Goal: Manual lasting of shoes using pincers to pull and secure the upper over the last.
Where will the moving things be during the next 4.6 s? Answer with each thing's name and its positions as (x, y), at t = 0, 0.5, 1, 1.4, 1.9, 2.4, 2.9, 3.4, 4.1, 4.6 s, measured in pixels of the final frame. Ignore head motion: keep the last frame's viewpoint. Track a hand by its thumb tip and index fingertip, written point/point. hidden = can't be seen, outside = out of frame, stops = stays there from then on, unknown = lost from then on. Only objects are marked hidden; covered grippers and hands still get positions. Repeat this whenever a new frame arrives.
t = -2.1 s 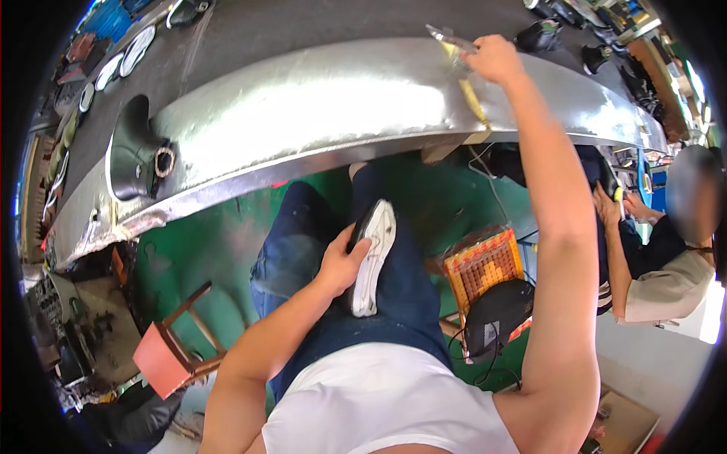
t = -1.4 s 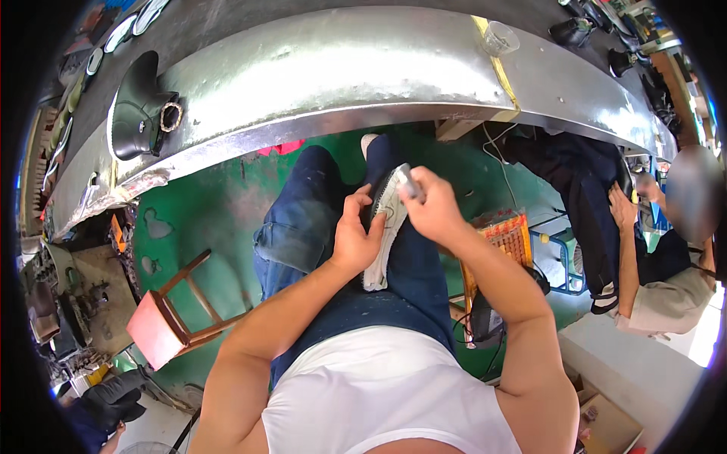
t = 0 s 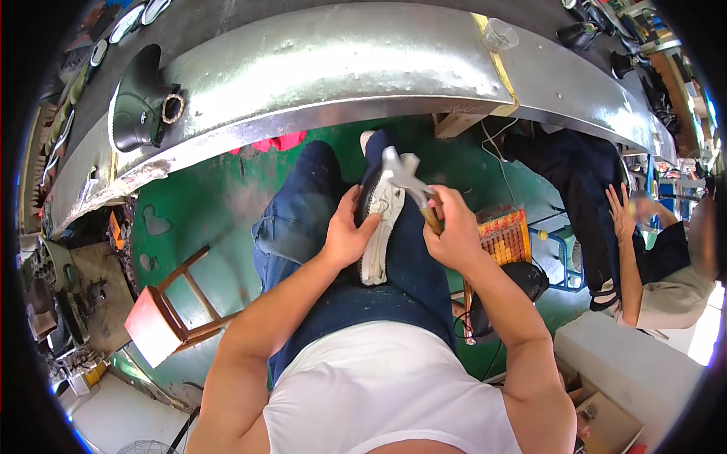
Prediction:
metal lasting pincers with yellowish handles: (413, 188) (401, 208) (419, 161) (417, 38) (411, 42) (410, 40) (416, 40) (420, 41) (422, 39) (408, 205)
black ankle boot on a last: (378, 225) (381, 224) (372, 222) (247, 77) outside outside stops
black ankle boot on a last: (141, 102) (141, 102) (141, 102) (141, 102) (141, 102) (153, 113) (148, 98) (174, 58) (340, 212) (352, 219)
left hand: (376, 215)/(358, 185) (384, 221)/(364, 189) (379, 222)/(364, 189) (235, 111)/(228, 78) outside (154, 47)/(142, 42) (194, 28)/(168, 42) (175, 75)/(158, 93) (340, 242)/(301, 188) (362, 168)/(358, 151)
right hand: (428, 226)/(426, 194) (417, 236)/(418, 228) (431, 198)/(434, 171) (431, 60)/(446, 41) (428, 66)/(443, 44) (426, 63)/(439, 41) (432, 62)/(446, 41) (435, 64)/(450, 44) (434, 63)/(448, 41) (407, 230)/(405, 228)

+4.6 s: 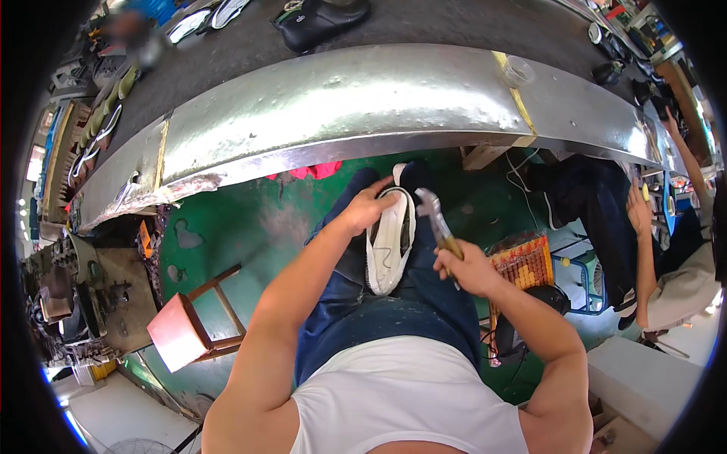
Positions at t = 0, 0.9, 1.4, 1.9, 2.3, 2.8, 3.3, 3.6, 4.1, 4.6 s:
metal lasting pincers with yellowish handles: (440, 228) (404, 240) (431, 236) (431, 244) (418, 257) (416, 251) (412, 253) (414, 228) (422, 205) (406, 229)
black ankle boot on a last: (387, 242) (377, 252) (389, 247) (391, 247) (402, 243) (401, 246) (395, 238) (396, 239) stops
left hand: (398, 194)/(393, 179) (371, 221)/(372, 198) (392, 208)/(395, 193) (378, 245)/(379, 232) (391, 266)/(372, 230) (372, 238)/(385, 229) (367, 230)/(369, 225) (377, 233)/(370, 216) (394, 245)/(392, 215) (382, 251)/(368, 239)
right hand: (439, 251)/(437, 250) (411, 261)/(411, 251) (434, 260)/(432, 265) (438, 265)/(444, 266) (440, 276)/(436, 250) (440, 267)/(444, 259) (431, 269)/(427, 247) (433, 244)/(431, 223) (429, 232)/(437, 233) (418, 245)/(426, 246)

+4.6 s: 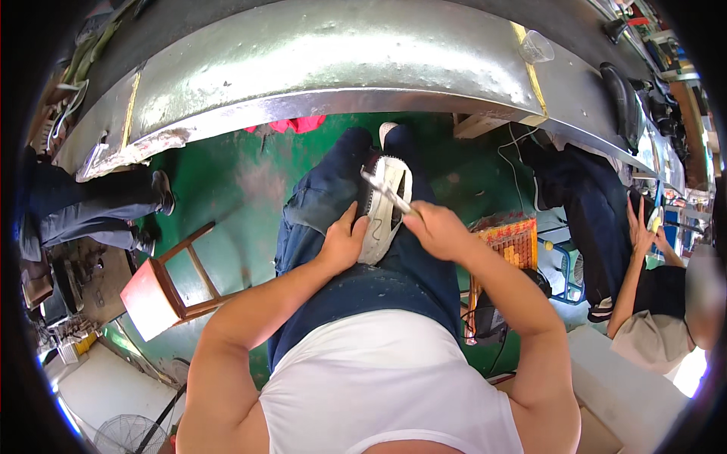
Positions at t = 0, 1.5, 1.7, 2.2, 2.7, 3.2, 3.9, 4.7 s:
metal lasting pincers with yellowish handles: (392, 196) (419, 232) (416, 222) (419, 236) (421, 230) (421, 227) (427, 228) (436, 225)
black ankle boot on a last: (383, 210) (389, 216) (389, 216) (395, 218) (400, 220) (401, 221) (398, 216) (407, 218)
left hand: (364, 218)/(349, 203) (372, 180)/(385, 184) (371, 180)/(382, 186) (368, 205)/(374, 196) (374, 209)/(375, 196) (375, 212)/(375, 197) (387, 226)/(380, 193) (396, 229)/(382, 185)
right hand: (405, 216)/(412, 217) (429, 255)/(421, 256) (420, 251)/(420, 251) (441, 261)/(437, 236) (447, 257)/(447, 245) (452, 252)/(460, 245) (448, 229)/(442, 216) (462, 234)/(459, 204)

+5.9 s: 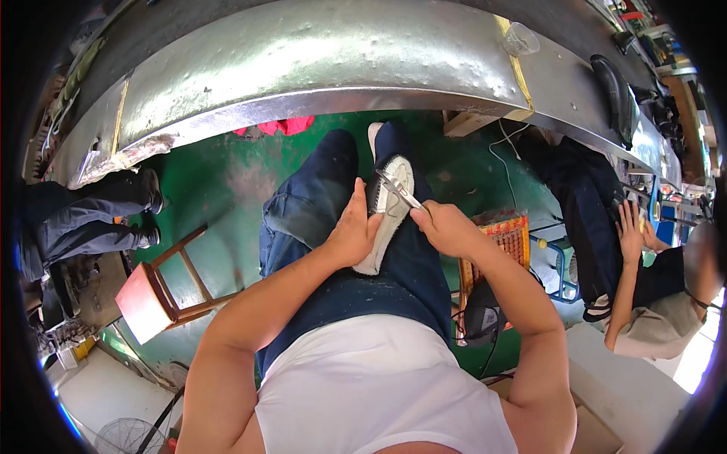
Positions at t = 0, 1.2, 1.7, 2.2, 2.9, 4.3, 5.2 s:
metal lasting pincers with yellowish handles: (403, 194) (391, 253) (412, 236) (438, 123) (429, 43) stops
black ankle boot on a last: (386, 213) (380, 212) (388, 213) (382, 199) (323, 49) outside outside
left hand: (378, 214)/(359, 178) (379, 218)/(367, 173) (374, 247)/(355, 197) (387, 235)/(352, 175) (278, 50)/(342, 42) (342, 93)/(337, 62) (276, 21)/(269, 6)
right hand: (415, 207)/(424, 218) (402, 269)/(414, 255) (421, 264)/(426, 267) (446, 150)/(458, 136) (446, 57)/(460, 36) (446, 60)/(463, 41) (444, 61)/(460, 42)

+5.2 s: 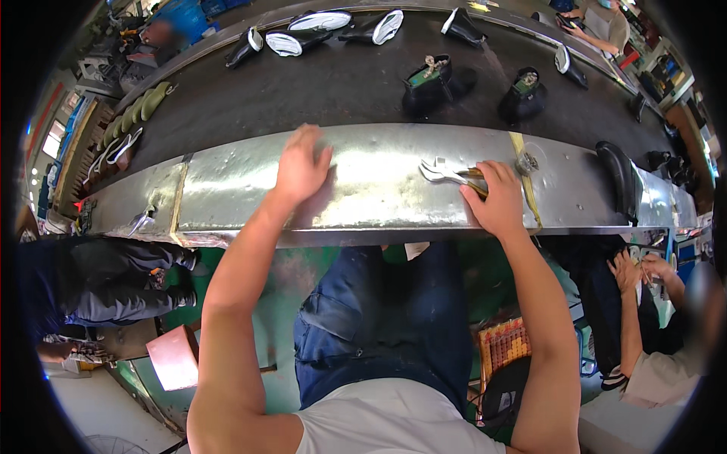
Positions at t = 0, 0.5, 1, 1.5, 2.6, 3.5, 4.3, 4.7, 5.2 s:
metal lasting pincers with yellowish handles: (454, 176) (462, 181) (483, 190) (454, 134) (402, 133) (389, 129) (431, 262) (427, 301) (449, 301)
black ankle boot on a last: (244, 47) (244, 47) (244, 47) (244, 47) (244, 47) (268, 54) (296, 138) (312, 177) (324, 226)
left hand: (327, 147)/(320, 129) (341, 141)/(326, 125) (345, 147)/(329, 146) (351, 146)/(338, 144) (281, 66)/(278, 61) (250, 70)/(248, 69) (321, 170)/(334, 112) (270, 196)/(269, 147) (327, 248)/(320, 232)
right hand: (466, 189)/(480, 168) (477, 197)/(489, 169) (497, 215)/(501, 202) (470, 146)/(459, 160) (424, 148)/(427, 123) (412, 146)/(415, 121) (443, 296)/(445, 275) (437, 327)/(434, 316) (455, 325)/(446, 315)

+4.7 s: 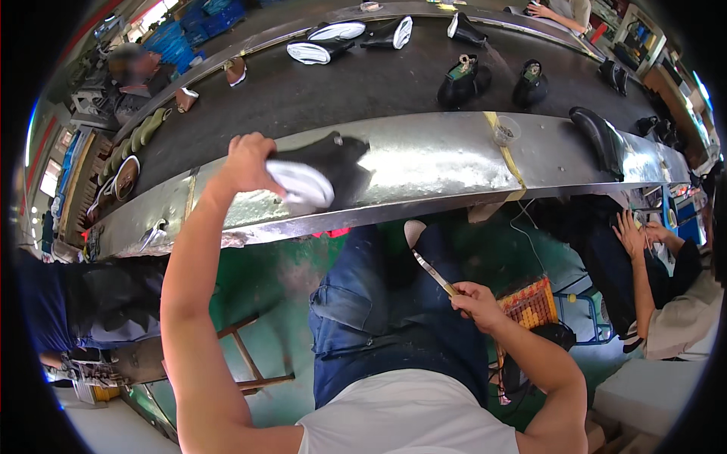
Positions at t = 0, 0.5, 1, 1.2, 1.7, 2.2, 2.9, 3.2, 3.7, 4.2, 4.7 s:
metal lasting pincers with yellowish handles: (437, 277) (458, 271) (479, 276) (479, 280) (451, 297) (441, 316) (428, 296) (431, 296) (445, 251) (418, 257) (433, 269)
black ankle boot on a last: (315, 173) (333, 206) (411, 279) (414, 289) (406, 298) (411, 306) (405, 310) (406, 307) (424, 298) (414, 309) (413, 297)
left hand: (277, 196)/(272, 152) (337, 229)/(328, 220) (400, 293)/(390, 265) (399, 301)/(387, 273) (412, 261)/(402, 246) (407, 290)/(392, 248) (403, 276)/(405, 260) (403, 275)/(404, 259) (419, 330)/(415, 284) (383, 287)/(405, 287) (389, 271)/(412, 274)
right hand: (451, 300)/(447, 291) (468, 292)/(458, 285) (494, 301)/(475, 296) (492, 308)/(473, 302) (454, 318)/(449, 319) (449, 342)/(436, 335) (438, 315)/(440, 311) (436, 320)/(437, 318) (435, 271)/(431, 273) (424, 278)/(414, 285) (419, 301)/(432, 279)

